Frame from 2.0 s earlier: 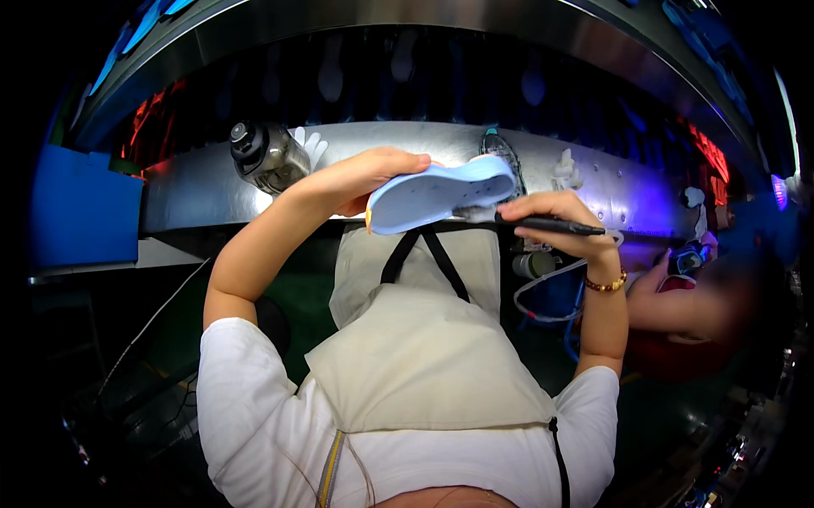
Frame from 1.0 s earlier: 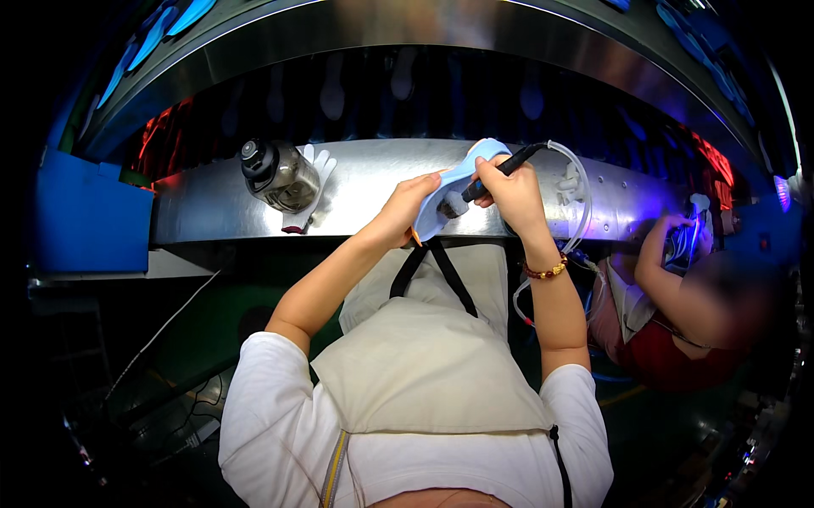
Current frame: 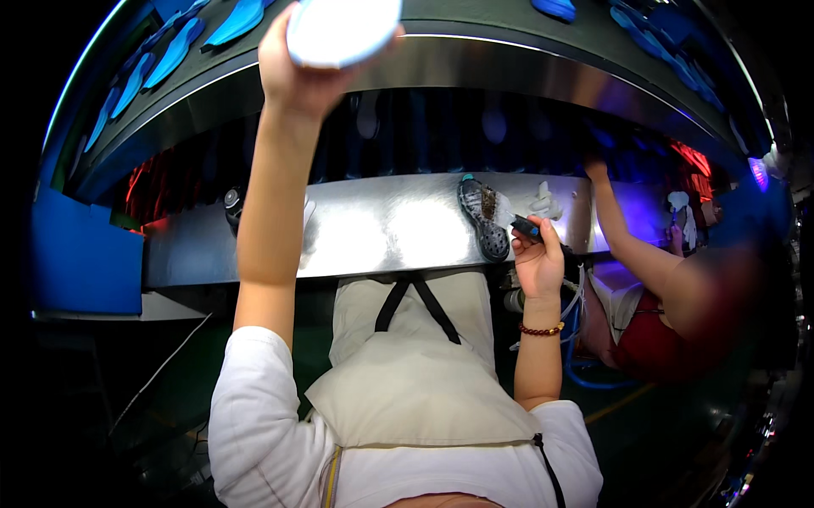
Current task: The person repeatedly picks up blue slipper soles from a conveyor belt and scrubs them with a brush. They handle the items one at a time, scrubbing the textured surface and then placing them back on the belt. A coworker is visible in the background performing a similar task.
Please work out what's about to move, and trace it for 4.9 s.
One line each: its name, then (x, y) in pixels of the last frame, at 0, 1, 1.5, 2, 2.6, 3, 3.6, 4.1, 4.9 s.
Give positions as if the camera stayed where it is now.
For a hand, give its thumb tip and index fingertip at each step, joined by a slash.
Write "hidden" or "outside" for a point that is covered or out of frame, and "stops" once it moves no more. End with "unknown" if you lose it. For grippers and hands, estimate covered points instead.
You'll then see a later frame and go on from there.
black-handled brush with hose: (521, 225) (554, 241) (533, 222) (444, 213) (454, 258) (473, 265) (475, 258) (462, 259) (505, 278)
pale blue sole with orange tip: (343, 28) outside outside hidden hidden hidden hidden hidden hidden
bright blue slipper sole: hidden (482, 19) (389, 235) (425, 246) (414, 244) (394, 217) (364, 191) (431, 170) (435, 252)
left hand: (299, 6)/outside outside (346, 220)/(412, 222) (375, 218)/(431, 213) (363, 212)/(427, 207) (337, 201)/(418, 194) (299, 186)/(383, 162) (365, 200)/(424, 186) (397, 215)/(422, 237)
right hand: (546, 222)/(532, 218) (555, 244)/(555, 232) (536, 223)/(533, 211) (431, 216)/(430, 205) (439, 259)/(431, 243) (457, 279)/(447, 259) (468, 283)/(460, 264) (462, 267)/(453, 247) (495, 297)/(482, 287)

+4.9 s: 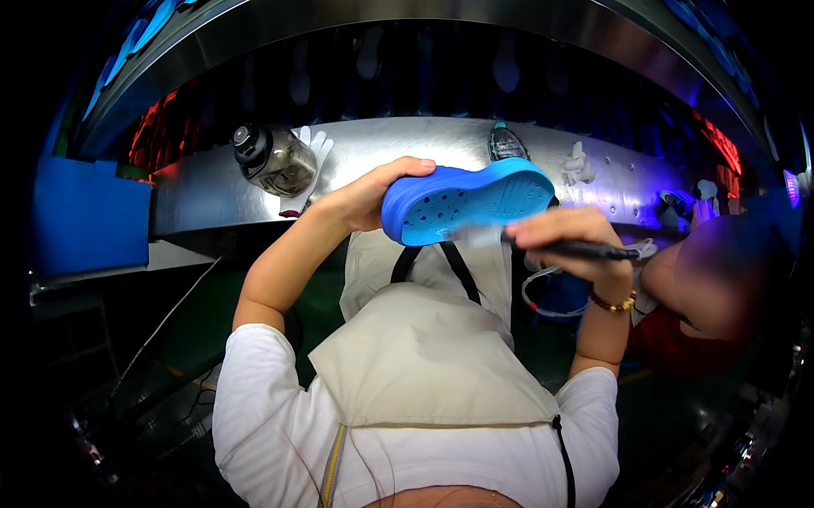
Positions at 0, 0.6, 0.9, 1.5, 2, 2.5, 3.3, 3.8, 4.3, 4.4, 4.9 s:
black-handled brush with hose: (541, 244) (537, 255) (485, 198) (514, 225) (497, 210) (511, 206) (515, 253) (544, 223) (500, 213) (497, 214) (492, 222)
bright blue slipper sole: (467, 203) (431, 178) (440, 188) (406, 159) (455, 118) (452, 102) (481, 205) (451, 204) (479, 176) (478, 174) (473, 161)
left hand: (429, 158)/(452, 184) (357, 117)/(413, 144) (388, 133)/(460, 140) (331, 111)/(419, 100) (385, 118)/(455, 109) (397, 110)/(455, 107) (466, 168)/(469, 187) (438, 170)/(445, 186) (435, 158)/(468, 171) (432, 160)/(468, 173) (427, 155)/(463, 160)
right hand: (527, 262)/(515, 250) (525, 267)/(521, 246) (479, 209)/(476, 193) (491, 253)/(484, 232) (499, 220)/(497, 199) (501, 224)/(497, 200) (507, 262)/(494, 250) (536, 244)/(526, 226) (496, 212)/(486, 199) (496, 211)/(487, 203) (487, 217)/(485, 207)

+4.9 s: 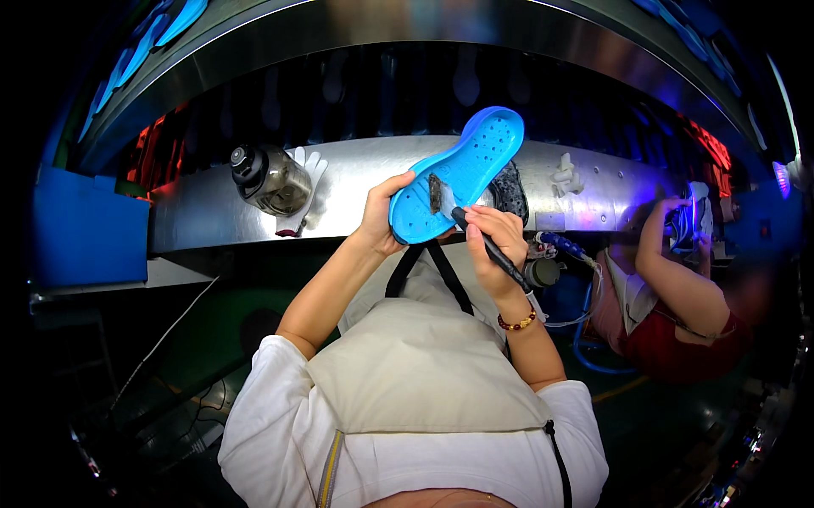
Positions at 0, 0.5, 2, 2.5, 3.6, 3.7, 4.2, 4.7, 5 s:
black-handled brush with hose: (477, 231) (470, 233) (558, 214) (547, 218) (547, 198) (502, 196) (469, 182) (487, 186) (489, 209)
bright blue slipper sole: (458, 175) (456, 169) outside outside hidden hidden hidden hidden hidden
bright blue slipper sole: hidden hidden outside outside (431, 202) (434, 206) (448, 211) (444, 205) (440, 194)
left hand: (412, 171)/(448, 174) (411, 168)/(443, 170) outside outside (395, 180)/(455, 194) (380, 183)/(457, 190) (400, 183)/(460, 186) (392, 169)/(468, 181) (384, 161)/(460, 167)
right hand: (472, 227)/(469, 218) (464, 225)/(465, 215) (564, 215)/(559, 200) (540, 213)/(538, 202) (547, 201)/(543, 185) (511, 195)/(505, 181) (455, 182)/(454, 172) (476, 194)/(468, 178) (479, 218)/(470, 202)

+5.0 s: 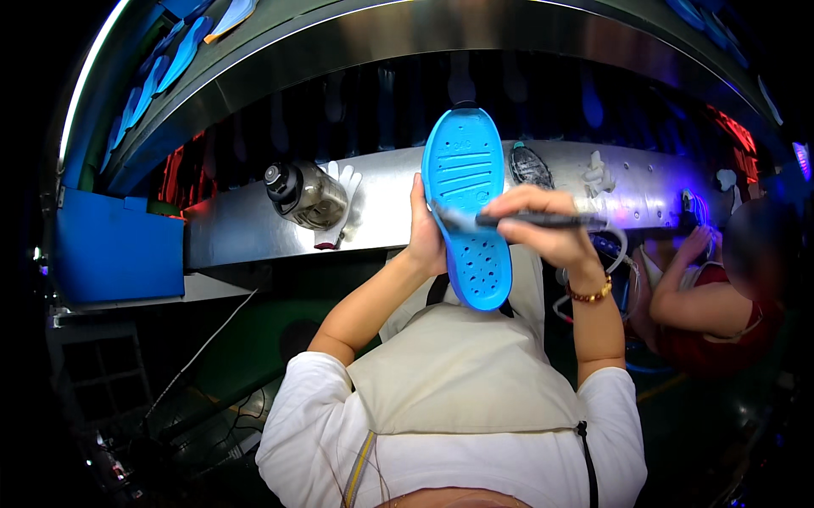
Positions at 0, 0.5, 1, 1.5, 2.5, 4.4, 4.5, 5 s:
black-handled brush with hose: (515, 220) (527, 227) (531, 250) (534, 256) (547, 232) (524, 240) (518, 250) (525, 272)
bright blue slipper sole: (467, 207) (422, 165) (425, 153) (505, 175) (477, 215) (464, 137) (464, 137) (477, 138)
left hand: (409, 176)/(484, 177) (351, 170)/(442, 141) (351, 152)/(445, 129) (449, 179)/(486, 178) (417, 183)/(451, 202) (412, 155)/(470, 141) (410, 154)/(468, 139) (427, 136)/(484, 135)
right hand: (506, 229)/(497, 214) (516, 250)/(509, 229) (524, 259)/(516, 242) (523, 278)/(511, 260) (545, 250)/(538, 231) (515, 258)/(508, 238) (512, 261)/(505, 240) (510, 281)/(502, 267)

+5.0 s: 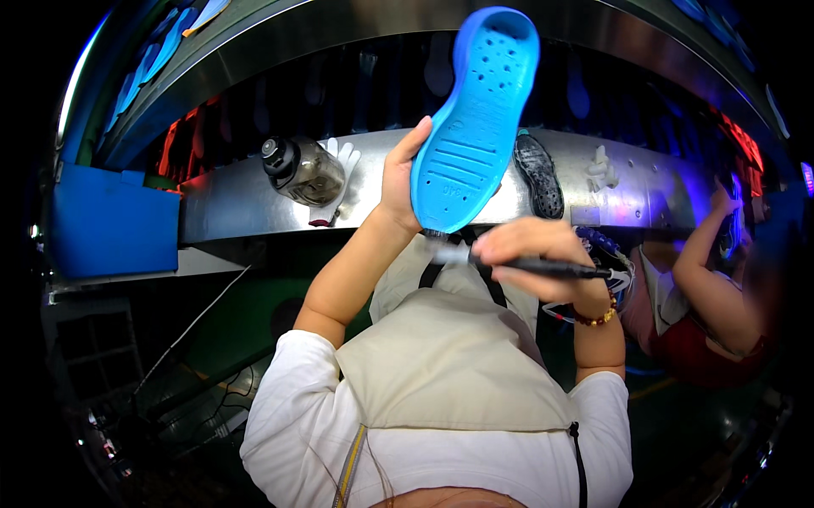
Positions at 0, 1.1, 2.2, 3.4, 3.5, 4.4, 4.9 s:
black-handled brush with hose: (515, 263) (552, 228) (587, 210) (580, 199) stops
bright blue slipper sole: (474, 123) (484, 201) outside outside stops
left hand: (424, 118)/(484, 121) (453, 172)/(478, 187) outside unknown
right hand: (500, 271)/(492, 257) (548, 238)/(533, 217) (599, 214)/(590, 199) (592, 201)/(586, 190) stops

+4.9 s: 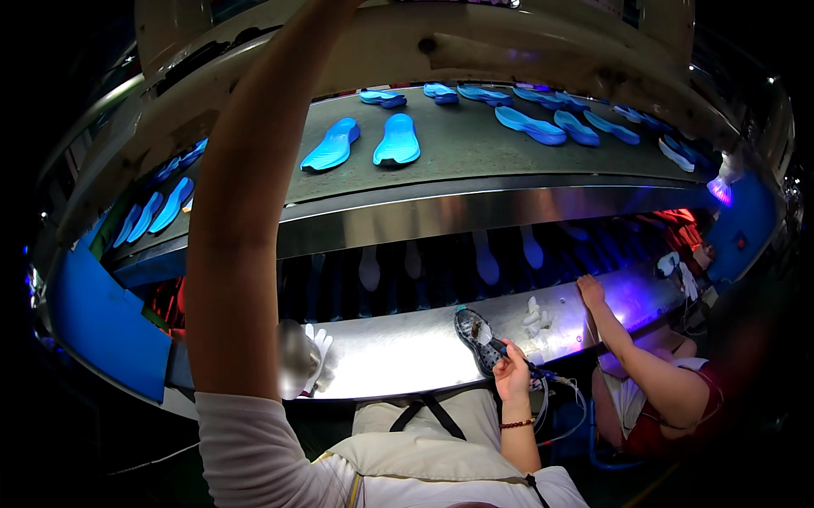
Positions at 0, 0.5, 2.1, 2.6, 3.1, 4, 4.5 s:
black-handled brush with hose: (504, 349) (506, 349) (509, 350) (519, 349) (523, 347) (531, 347) (474, 335)
bright blue slipper sole: (530, 126) (530, 126) (530, 126) (530, 126) (527, 125) (461, 221) (428, 355)
left hand: outside outside outside outside (551, 140)/(556, 112) (427, 269)/(435, 254) (387, 332)/(446, 338)
right hand: (511, 347)/(505, 340) (513, 346)/(508, 340) (516, 346)/(510, 339) (524, 346)/(520, 339) (520, 347)/(518, 337) (530, 345)/(529, 337) (472, 335)/(467, 326)

